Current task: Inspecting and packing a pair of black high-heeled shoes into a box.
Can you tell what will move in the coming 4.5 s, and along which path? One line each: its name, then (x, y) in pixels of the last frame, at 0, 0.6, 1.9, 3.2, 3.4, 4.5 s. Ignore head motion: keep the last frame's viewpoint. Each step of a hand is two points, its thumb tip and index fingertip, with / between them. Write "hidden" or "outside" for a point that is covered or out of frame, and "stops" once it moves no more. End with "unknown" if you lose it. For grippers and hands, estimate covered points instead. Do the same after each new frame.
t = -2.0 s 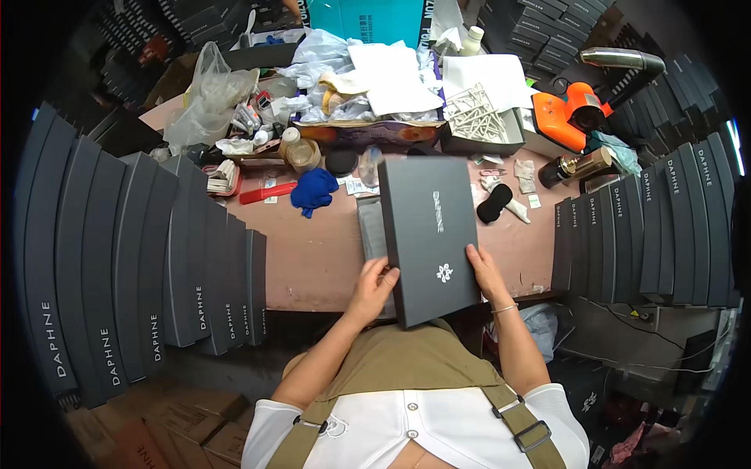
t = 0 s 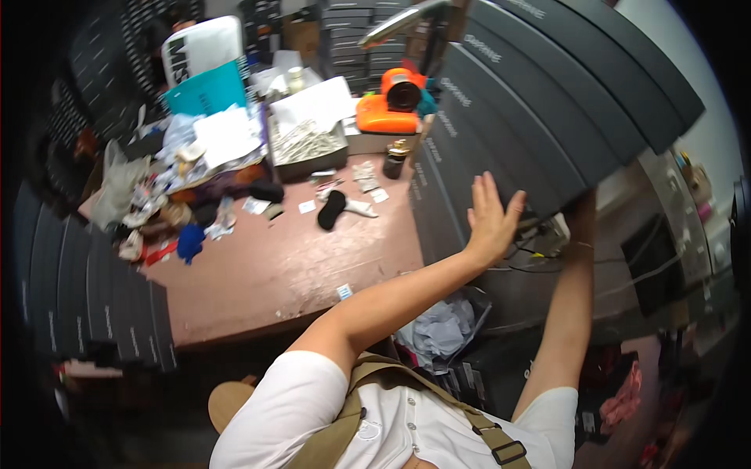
dark grey DAPHNE shoebox lid: hidden hidden (251, 271) (184, 298) stops
dark grey shoebox base: (33, 279) (33, 279) (254, 279) stops
black patent high-heeled shoe: hidden hidden hidden (249, 280) (253, 284) (315, 251)
white fabric shoe bag: hidden hidden hidden (157, 236) (172, 247) (168, 226)
white ribbed foam wrapping sheet: hidden hidden hidden (240, 253) (240, 253) (224, 272)
left hand: (525, 197)/(488, 172) (228, 319)/(222, 303) (233, 300)/(244, 300) (244, 299)/(234, 293) (243, 285)/(239, 281) (254, 288)/(237, 266)
right hand: (595, 179)/(577, 170) (97, 314)/(62, 304) (289, 284)/(301, 286) (262, 309)/(255, 288) (265, 304)/(263, 279) (280, 262)/(278, 257)

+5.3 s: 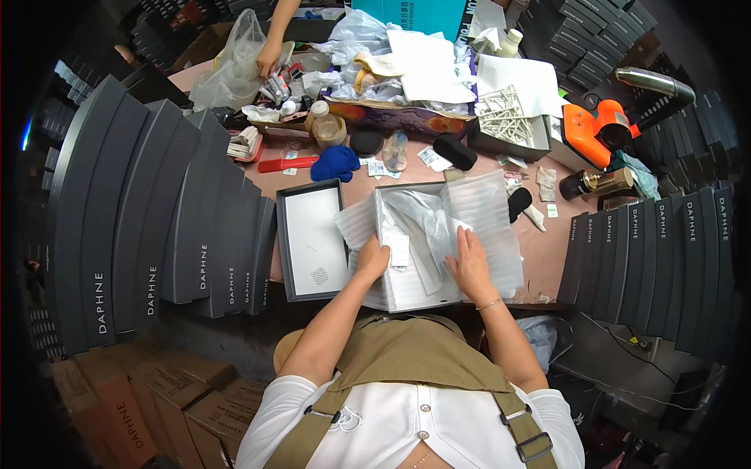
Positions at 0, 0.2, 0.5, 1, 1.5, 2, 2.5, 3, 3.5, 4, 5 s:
dark grey shoebox base: (419, 246) (422, 250) (421, 247) (407, 234) stops
black patent high-heeled shoe: (489, 246) (489, 246) (489, 246) (489, 246) (489, 246) (489, 246) (489, 246) (489, 246) (487, 249) (435, 249) (418, 281)
black patent high-heeled shoe: (425, 229) (425, 229) (425, 229) (402, 230) (414, 230) (406, 242) (475, 211) (418, 243) (419, 240) (405, 217) (405, 217)
white fabric shoe bag: (499, 255) (499, 255) (499, 255) (499, 255) (499, 255) (499, 255) (499, 255) (499, 255) (505, 236) (475, 229) (390, 262)
white fabric shoe bag: (422, 229) (422, 229) (422, 229) (400, 227) (411, 221) (398, 257) (386, 215) hidden hidden hidden hidden
white ribbed foam wrapping sheet: (469, 232) (445, 216) stops
white shoe support stick: hidden hidden hidden hidden hidden hidden (482, 218) (422, 268) (477, 238) (455, 261) (468, 273)
left hand: (383, 245)/(378, 234) (381, 247)/(380, 238) (381, 248)/(396, 239) (399, 276)/(395, 251) (404, 257)/(426, 255) (367, 272)/(375, 259) (365, 271)/(362, 254) (403, 245)/(406, 241) (412, 243)/(383, 218) (404, 232)/(418, 230) (350, 262)/(357, 252)
right hand: (443, 261)/(457, 231) (449, 264)/(464, 235) (459, 268)/(470, 224) (415, 241)/(418, 211) (436, 219)/(437, 195) (459, 252)/(456, 229) (494, 242)/(506, 224) (437, 299)/(433, 274) (481, 254)/(490, 247) (469, 251)/(458, 240) (472, 324)/(439, 288)

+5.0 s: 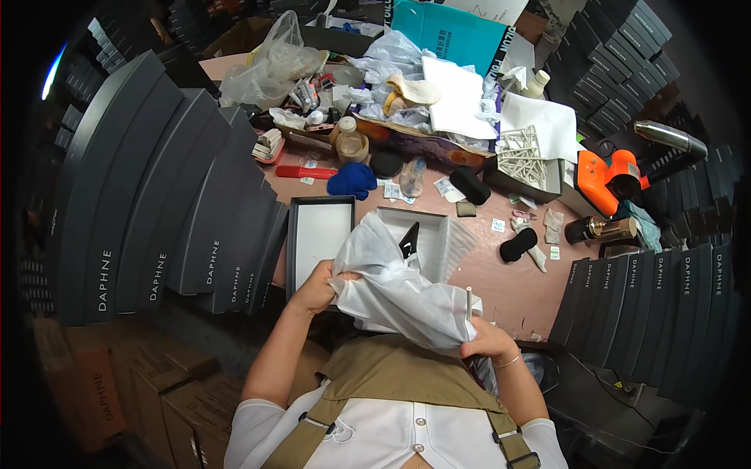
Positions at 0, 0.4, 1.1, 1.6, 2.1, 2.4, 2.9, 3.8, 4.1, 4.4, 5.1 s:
black patent high-heeled shoe: (420, 307) (437, 331) (392, 267) (396, 262) (406, 302) (398, 301) (384, 301) (379, 297) (389, 309) (389, 326) (404, 313)
white fabric shoe bag: (399, 287) (354, 254) (338, 232) stops
white shoe support stick: (469, 305) (470, 335) (411, 301) (501, 198) hidden hidden hidden hidden hidden hidden hidden
white shoe support stick: hidden (445, 337) (402, 292) (501, 200) hidden hidden hidden hidden hidden hidden hidden
crumpled white tissue wad: hidden hidden (386, 247) (386, 247) (393, 279) (392, 278) (422, 256) stops
white foam toe insert: hidden hidden hidden hidden hidden hidden (375, 276) (428, 243) stops
left hand: (357, 280)/(364, 272) (272, 210)/(287, 205) (379, 260)/(403, 261) (369, 237)/(404, 250) (380, 278)/(408, 279) (365, 277)/(388, 278) (361, 275)/(389, 278) (354, 274)/(375, 271) (359, 244)/(369, 250) (366, 261)/(378, 267) (386, 262)/(395, 267)
right hand: (468, 354)/(439, 315) (467, 385)/(449, 328) (414, 324)/(411, 298) (505, 210)/(511, 204) (397, 284)/(403, 272) (398, 287)/(405, 281) (393, 285)/(392, 281) (358, 271)/(356, 279) (358, 283)/(364, 288) (391, 322)/(375, 317) (384, 298)/(391, 296)

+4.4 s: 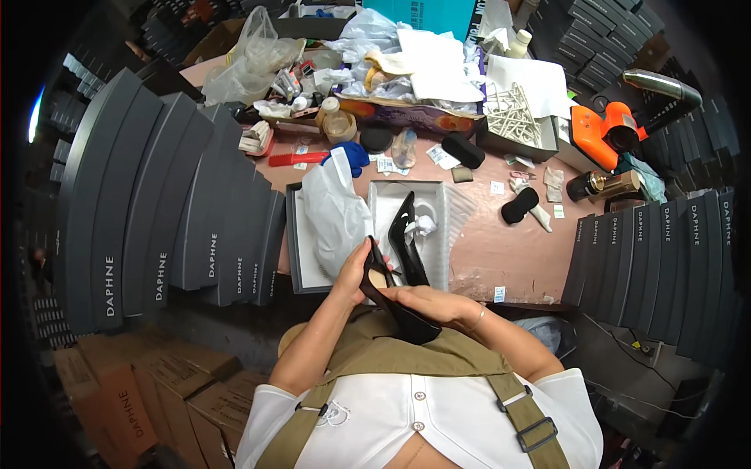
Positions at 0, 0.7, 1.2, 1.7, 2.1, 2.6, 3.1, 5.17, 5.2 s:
black patent high-heeled shoe: (395, 298) (410, 283) (403, 292) (399, 290) (401, 279) (357, 272) (359, 270) (381, 279) (379, 279)
white foam toe insert: (425, 212) (425, 212) (425, 212) (425, 212) (425, 212) (392, 236) (354, 262) (377, 257) (377, 257)
left hand: (367, 235)/(380, 240) (386, 233)/(397, 238) (371, 222)/(390, 219) (361, 222)/(378, 228) (366, 255)/(389, 250) (326, 251)/(369, 250) (320, 248)/(364, 243) (368, 262)/(379, 259) (369, 263)/(372, 253)
right hand: (395, 292)/(380, 290) (388, 270)/(396, 268) (381, 269)/(388, 263) (368, 273)/(373, 268) (379, 279)/(385, 272) (398, 187)/(392, 170) (381, 274)/(366, 265) (427, 234)/(425, 213) (426, 232)/(426, 213)

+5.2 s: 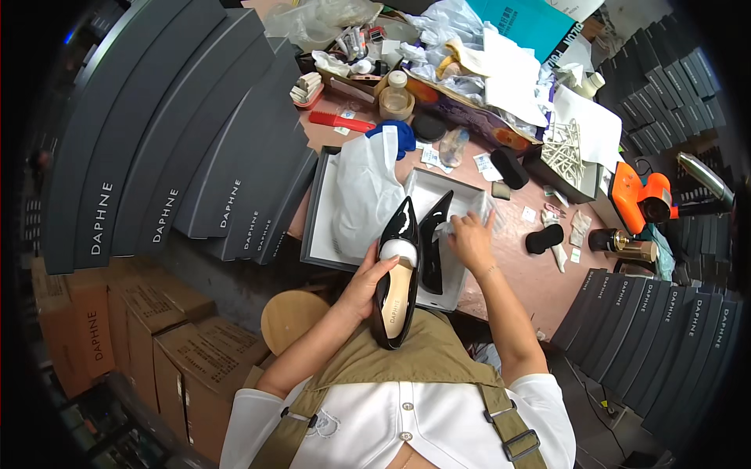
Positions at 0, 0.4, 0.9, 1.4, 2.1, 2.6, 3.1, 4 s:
black patent high-heeled shoe: (397, 274) (405, 267) (419, 271) (421, 277) (429, 271) (430, 269) (433, 272) (440, 282)
crumpled white tissue wad: (446, 229) (402, 240) (422, 249) (428, 252) hidden hidden hidden hidden
white foam toe insert: (399, 251) (403, 239) (421, 245) (426, 250) (433, 246) (444, 257) stops
left hand: (392, 256)/(394, 245) (397, 242)/(400, 231) (410, 248)/(409, 226) (418, 254)/(416, 228) (425, 274)/(424, 246) (426, 271)/(429, 251) (434, 284)/(435, 261) (448, 270)/(441, 235)
right hand: (451, 237)/(456, 219) (399, 267)/(407, 246) (414, 267)/(444, 211) (432, 261)/(457, 214) (438, 244)/(457, 215) (499, 248)/(487, 239) (480, 206)/(461, 220) (542, 229)/(558, 235)

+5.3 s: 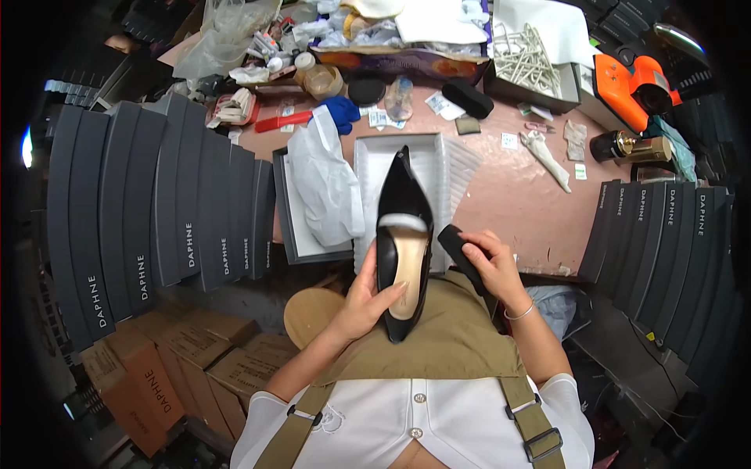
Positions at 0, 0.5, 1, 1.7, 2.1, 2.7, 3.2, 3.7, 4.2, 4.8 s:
black patent high-heeled shoe: (402, 249) (377, 230) (360, 231) (359, 237) (362, 231) (401, 214) (433, 224) (370, 283) (360, 244) (306, 268)
black shoe polishing sponge: (466, 258) (464, 260) (458, 263) (457, 262) (469, 237) (502, 158) (502, 158) (502, 158) (508, 173) (333, 292)
left hand: (401, 278)/(381, 233) (365, 234)/(392, 218) (355, 224)/(385, 208) (357, 231)/(382, 218) (358, 236)/(404, 218) (384, 238)/(396, 209) (364, 221)/(392, 227) (383, 222)/(414, 233) (358, 231)/(383, 229) (300, 233)/(326, 233)
right hand: (463, 251)/(461, 238) (459, 262)/(462, 244) (454, 265)/(458, 246) (453, 260)/(456, 243) (465, 235)/(471, 219) (461, 200)/(463, 160) (440, 228)/(453, 190) (435, 216)/(446, 167) (507, 170)/(513, 155) (367, 288)/(346, 281)

